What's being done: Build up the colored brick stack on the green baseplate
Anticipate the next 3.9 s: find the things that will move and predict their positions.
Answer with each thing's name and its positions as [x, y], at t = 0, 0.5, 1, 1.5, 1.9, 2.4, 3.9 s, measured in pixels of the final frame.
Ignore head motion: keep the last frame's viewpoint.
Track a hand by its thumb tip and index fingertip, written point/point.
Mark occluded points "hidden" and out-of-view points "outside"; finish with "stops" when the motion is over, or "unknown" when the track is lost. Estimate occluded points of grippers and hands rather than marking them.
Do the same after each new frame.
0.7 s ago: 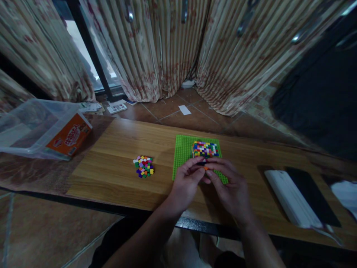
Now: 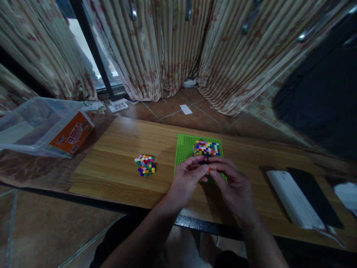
small orange brick: [209, 170] [214, 162] [214, 162] [214, 162] [214, 162] hidden hidden
left hand: [211, 166]/[207, 160] [207, 171]/[208, 164] [213, 181]/[215, 163] [215, 182]/[216, 162] [213, 182]/[215, 163] [211, 177]/[215, 167] [178, 147]/[177, 141]
right hand: [210, 172]/[206, 170] [216, 166]/[214, 164] [217, 164]/[215, 162] [216, 162]/[217, 162] [216, 162]/[217, 162] [215, 163]/[217, 163] [217, 158]/[219, 157]

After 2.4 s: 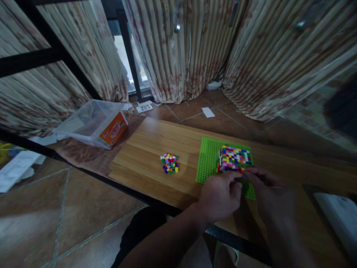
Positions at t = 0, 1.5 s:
left hand: [240, 185]/[244, 176] [206, 149]/[204, 143]

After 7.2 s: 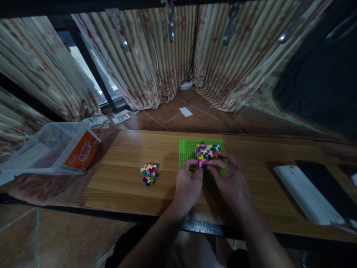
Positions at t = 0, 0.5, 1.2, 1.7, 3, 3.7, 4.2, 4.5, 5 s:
small purple brick: hidden hidden hidden hidden hidden hidden [160, 173] [187, 169] [204, 164]
left hand: [200, 168]/[201, 165] [204, 175]/[209, 166] [205, 177]/[209, 166] [205, 178]/[210, 166] [206, 178]/[210, 168] [153, 176]/[158, 174] [157, 174]/[161, 176] [186, 171]/[189, 171] [202, 168]/[206, 165]

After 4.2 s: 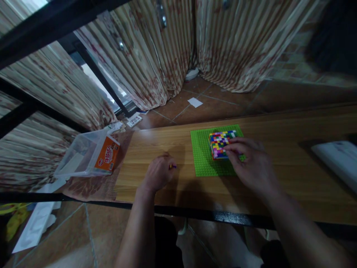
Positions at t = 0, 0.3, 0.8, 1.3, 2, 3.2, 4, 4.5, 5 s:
small purple brick: [175, 167] [202, 160] [219, 152] [223, 153] [222, 152] hidden hidden hidden hidden
left hand: [172, 168]/[176, 169] [200, 162]/[204, 161] [217, 157]/[221, 154] [218, 156]/[222, 155] [215, 156]/[221, 156] [218, 156]/[222, 156] [175, 160]/[176, 156] [171, 162]/[176, 160] [198, 159]/[204, 155]
right hand: [229, 149]/[224, 151] [229, 149]/[223, 150] [230, 150]/[224, 150] [230, 151]/[224, 151] [229, 150]/[223, 151] [226, 149]/[224, 152] [223, 155]/[224, 156] [223, 154]/[223, 156] [224, 152]/[222, 154]

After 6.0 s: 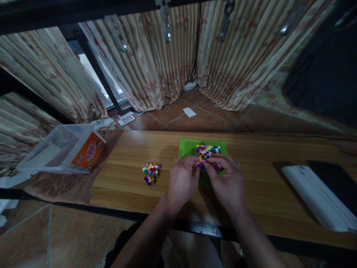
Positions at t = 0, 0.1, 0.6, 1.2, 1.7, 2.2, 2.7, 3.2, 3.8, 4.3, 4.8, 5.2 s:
left hand: [195, 168]/[200, 163] [195, 168]/[200, 163] [195, 169]/[200, 163] [197, 168]/[201, 163] [164, 166]/[171, 161] unknown
right hand: [207, 163]/[207, 162] [205, 163]/[206, 162] [206, 163]/[205, 164] [203, 163]/[204, 163] [204, 165]/[205, 164] [206, 165]/[206, 164] [206, 165]/[206, 165] [206, 165]/[206, 164] [217, 160]/[215, 161] [216, 161]/[213, 162] [203, 163]/[217, 151] [202, 162]/[215, 151]

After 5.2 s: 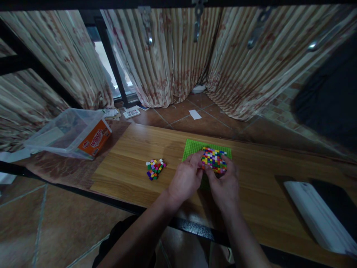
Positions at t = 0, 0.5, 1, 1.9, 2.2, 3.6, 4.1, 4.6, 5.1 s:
green baseplate with colored brick stack: [208, 164] [208, 164] [208, 164] [208, 164] [206, 169] [208, 179] [204, 179] stops
left hand: [199, 169]/[205, 153] [199, 169]/[204, 153] [199, 168]/[203, 151] [203, 173]/[202, 157] [196, 166]/[200, 155] [208, 172]/[196, 153] [163, 155]/[171, 151] [159, 161]/[164, 163] [189, 160]/[195, 161]
right hand: [207, 164]/[221, 156] [207, 164]/[221, 155] [204, 163]/[220, 155] [222, 151]/[219, 147] [230, 161]/[223, 160] [215, 167]/[212, 165] stops

